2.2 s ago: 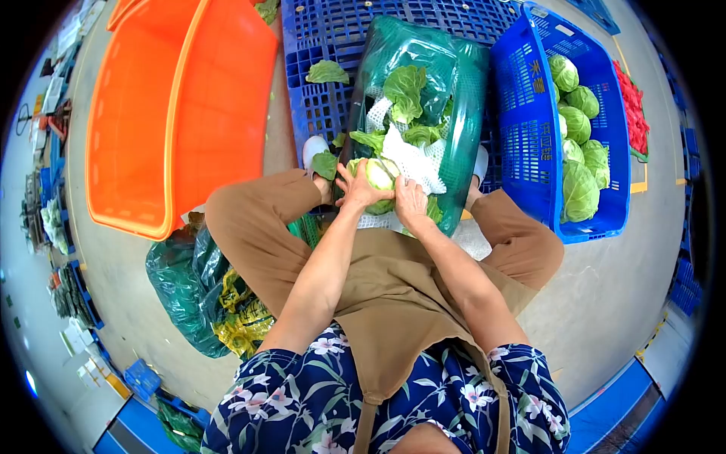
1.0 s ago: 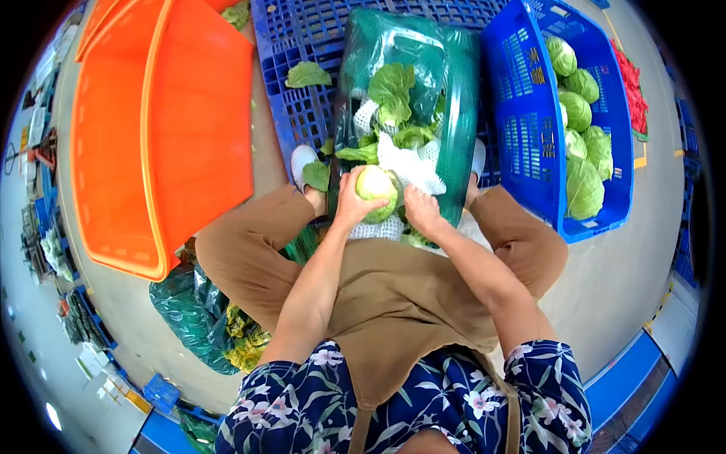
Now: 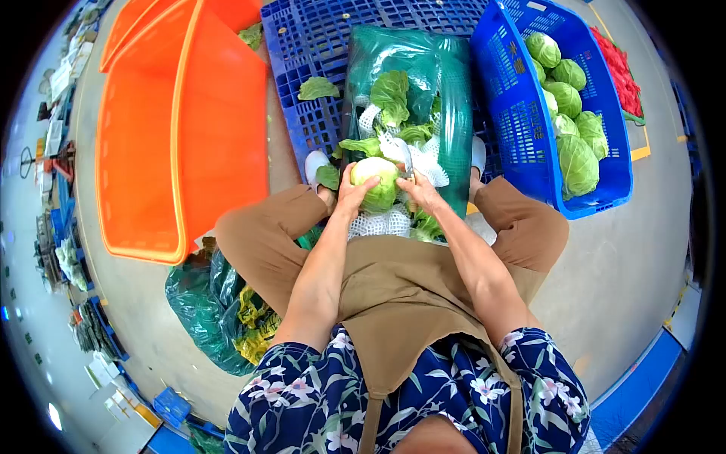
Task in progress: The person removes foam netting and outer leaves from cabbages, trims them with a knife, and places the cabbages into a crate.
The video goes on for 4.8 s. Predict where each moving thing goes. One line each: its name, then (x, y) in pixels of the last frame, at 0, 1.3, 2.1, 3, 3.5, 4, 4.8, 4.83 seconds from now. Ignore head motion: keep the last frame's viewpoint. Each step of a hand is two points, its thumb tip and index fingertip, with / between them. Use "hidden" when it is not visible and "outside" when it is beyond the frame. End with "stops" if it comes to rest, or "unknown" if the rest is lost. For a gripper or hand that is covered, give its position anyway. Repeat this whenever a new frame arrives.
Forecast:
small green cabbage: (374, 184) (448, 131) (551, 67) stops
curved knife with wooden handle: (408, 166) hidden (508, 153) (445, 135) (451, 140) (439, 167) (413, 220) (410, 223)
large pale green cabbage: hidden hidden hidden hidden (438, 161) (442, 166) (387, 189) (385, 191)
white foam net sleeve: hidden hidden hidden hidden (438, 162) (442, 166) (387, 202) (384, 205)
left hand: (377, 178)/(359, 164) (478, 130)/(470, 123) (356, 217)/(354, 227) (421, 141)/(421, 136) (395, 158)/(395, 155) (419, 143)/(438, 154) (381, 211)/(375, 160) (379, 215)/(375, 164)
right hand: (397, 181)/(397, 171) (502, 164)/(478, 147) (528, 119)/(513, 107) (428, 137)/(428, 131) (453, 158)/(458, 145) (458, 160)/(457, 148) (407, 211)/(410, 181) (405, 213)/(409, 185)

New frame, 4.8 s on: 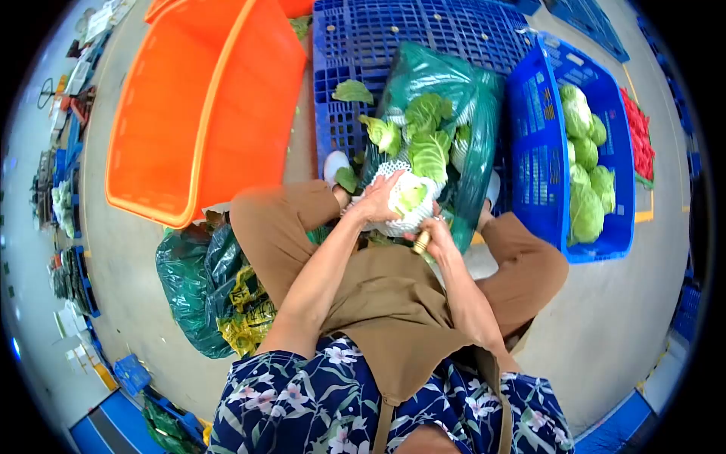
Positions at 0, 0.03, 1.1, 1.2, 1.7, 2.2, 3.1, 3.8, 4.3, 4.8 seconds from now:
curved knife with wooden handle: (424, 236) (421, 238) (439, 190) (435, 186) (402, 180) (406, 158) (429, 204) (395, 126) (385, 156) (398, 239)
large pale green cabbage: (406, 201) (403, 203) (407, 188) (397, 182) (370, 169) (368, 155) (358, 166) (355, 134) (363, 125) (380, 191)
white foam net sleeve: (404, 213) (401, 216) (376, 195) (375, 184) (366, 196) (366, 187) (392, 208) (415, 195) stops
left hand: (396, 221)/(401, 171) (394, 225)/(400, 175) (404, 201)/(416, 169) (414, 199)/(422, 169) (365, 160)/(354, 144) (355, 139)/(349, 135) (349, 168)/(338, 156) (338, 132)/(328, 131) (362, 128)/(342, 115) (388, 209)/(365, 167)
right hand: (421, 226)/(428, 199) (418, 227)/(426, 202) (425, 202)/(428, 193) (420, 198)/(422, 188) (394, 192)/(393, 189) (392, 169)/(394, 160) (414, 217)/(414, 211) (388, 134)/(389, 125) (380, 146)/(388, 133) (399, 220)/(403, 203)

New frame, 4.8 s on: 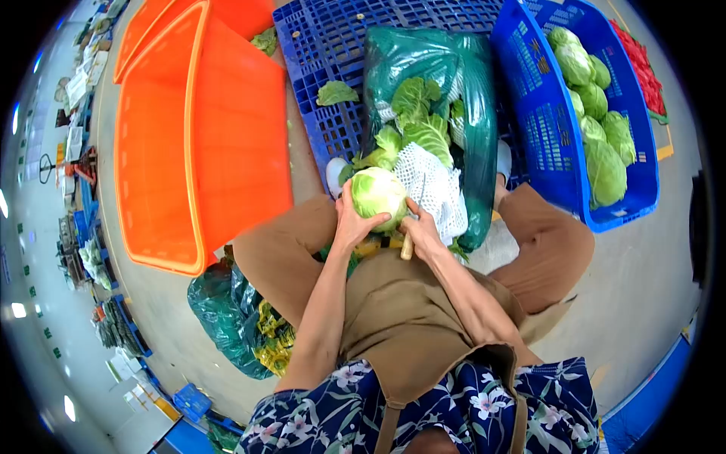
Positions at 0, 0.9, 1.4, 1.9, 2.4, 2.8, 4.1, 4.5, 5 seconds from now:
curved knife with wooden handle: (407, 242) (392, 191) (391, 188) (419, 193) (386, 183) (389, 180) (468, 168) hidden hidden
large pale green cabbage: (378, 197) (380, 199) (380, 196) (377, 198) (374, 195) (374, 196) (416, 180) (449, 199) (480, 201)
left hand: (388, 216)/(355, 178) (398, 217)/(359, 180) (395, 213)/(368, 174) (391, 210)/(364, 173) (389, 212)/(362, 177) (388, 213)/(365, 176) (368, 202)/(401, 171) (430, 243)/(402, 183) (478, 228)/(491, 203)
right hand: (404, 224)/(406, 203) (407, 211)/(411, 203) (408, 205)/(411, 199) (423, 213)/(422, 208) (403, 200)/(404, 195) (409, 202)/(410, 196) (473, 163)/(450, 168) (495, 199)/(450, 180) (511, 190)/(469, 164)

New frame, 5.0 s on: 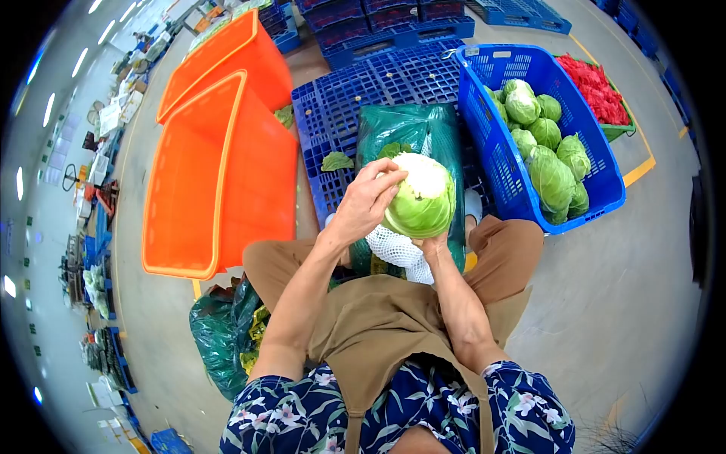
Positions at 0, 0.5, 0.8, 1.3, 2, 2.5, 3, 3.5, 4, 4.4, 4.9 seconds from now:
large pale green cabbage: (417, 196) (410, 199) (411, 200) (412, 194) (416, 190) (413, 189) (411, 188) (414, 194) (420, 194) (406, 204) (350, 230)
left hand: (397, 188)/(404, 174) (385, 192)/(388, 186) (384, 196)/(385, 190) (381, 188)/(382, 184) (403, 194)/(401, 175) (390, 192)/(389, 189) (419, 208)/(416, 205) (371, 180)/(373, 174) (419, 173)/(418, 159) (407, 189)/(404, 183) (311, 211)/(340, 201)
right hand: (452, 198)/(420, 187) (450, 198)/(416, 185) (452, 197)/(415, 185) (451, 198)/(420, 184) (454, 197)/(423, 182) (450, 196)/(421, 182) (451, 197)/(417, 180) (461, 200)/(427, 184) (456, 201)/(423, 182) (444, 207)/(415, 190) (392, 236)/(394, 209)

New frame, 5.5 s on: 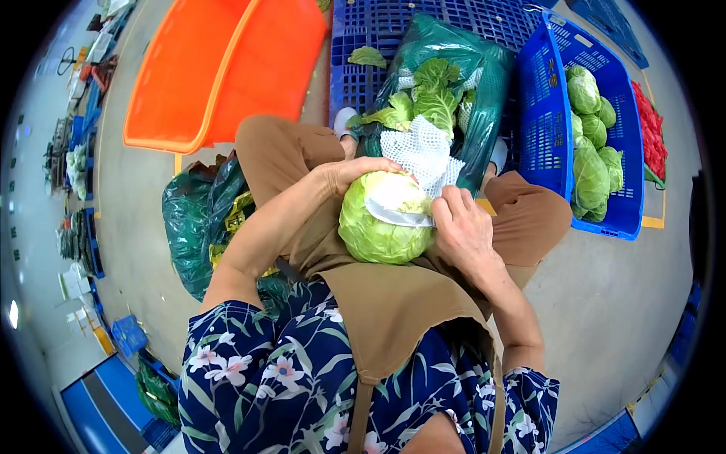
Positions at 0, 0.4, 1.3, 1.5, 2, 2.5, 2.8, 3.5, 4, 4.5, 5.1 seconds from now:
curved knife with wooden handle: (406, 217) (418, 217) (435, 182) (400, 218) (433, 170) (460, 209) (510, 207) (591, 203) (523, 127) (444, 137) (445, 141)
large pale green cabbage: (386, 218) (384, 218) (376, 218) (369, 215) (367, 212) (432, 155) (516, 139) (611, 166) (618, 129) stops
white foam net sleeve: (415, 151) (415, 151) (415, 151) (415, 151) (415, 151) (415, 151) (415, 151) (415, 151) (420, 148) (431, 105) (342, 97)
left hand: (397, 167)/(416, 182) (396, 172)/(411, 186) (372, 172)/(402, 183) (360, 164)/(393, 177) (358, 160)/(392, 172) (405, 99)/(424, 133) (506, 62)/(498, 89) (420, 136)/(421, 145) (409, 187)/(419, 146) (420, 111)/(417, 103) (400, 202)/(392, 204)
right hand: (440, 219)/(444, 215) (454, 213)/(459, 211) (460, 198)/(459, 190) (433, 215)/(434, 211) (443, 184)/(446, 176) (491, 157)/(448, 150) (536, 162)/(509, 143) (621, 211)/(612, 185) (504, 126)/(498, 124) (430, 136)/(438, 129) (441, 157)/(448, 146)

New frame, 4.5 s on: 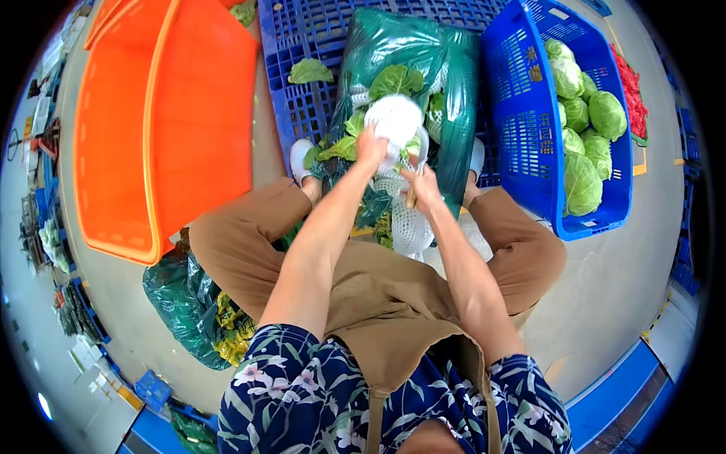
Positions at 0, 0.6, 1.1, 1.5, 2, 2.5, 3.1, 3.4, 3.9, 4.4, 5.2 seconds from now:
curved knife with wooden handle: (417, 168) (420, 176) (443, 217) (490, 201) (511, 188) (464, 138) (394, 174) (413, 154) (404, 153) (402, 168) (441, 136)
white foam net sleeve: (394, 120) (291, 131) stops
white foam net sleeve: (411, 225) (411, 225) (412, 229) (439, 202) (459, 150) (436, 122) (425, 130) stops
cabbage in white foam net: hidden (390, 195) (390, 195) (390, 195) (390, 195) (390, 195) (390, 195) (390, 195) (390, 195) (389, 201) (395, 165)
left hand: (385, 138)/(379, 128) (380, 241)/(372, 242) (402, 256)/(396, 256) (415, 228)/(411, 231) (395, 259)/(393, 260) (400, 149)/(395, 134) (378, 195)/(377, 190) (378, 229)/(377, 230) (377, 218)/(383, 224) (366, 208)/(378, 204) (364, 147)/(393, 152)
right hand: (402, 172)/(409, 157) (418, 197)/(424, 181) (432, 231)/(433, 221) (468, 205)/(475, 204) (491, 182)/(498, 179) (443, 147)/(447, 139) (394, 195)/(392, 187) (409, 173)/(410, 168) (415, 172)/(415, 158) (407, 188)/(402, 179) (420, 151)/(420, 143)

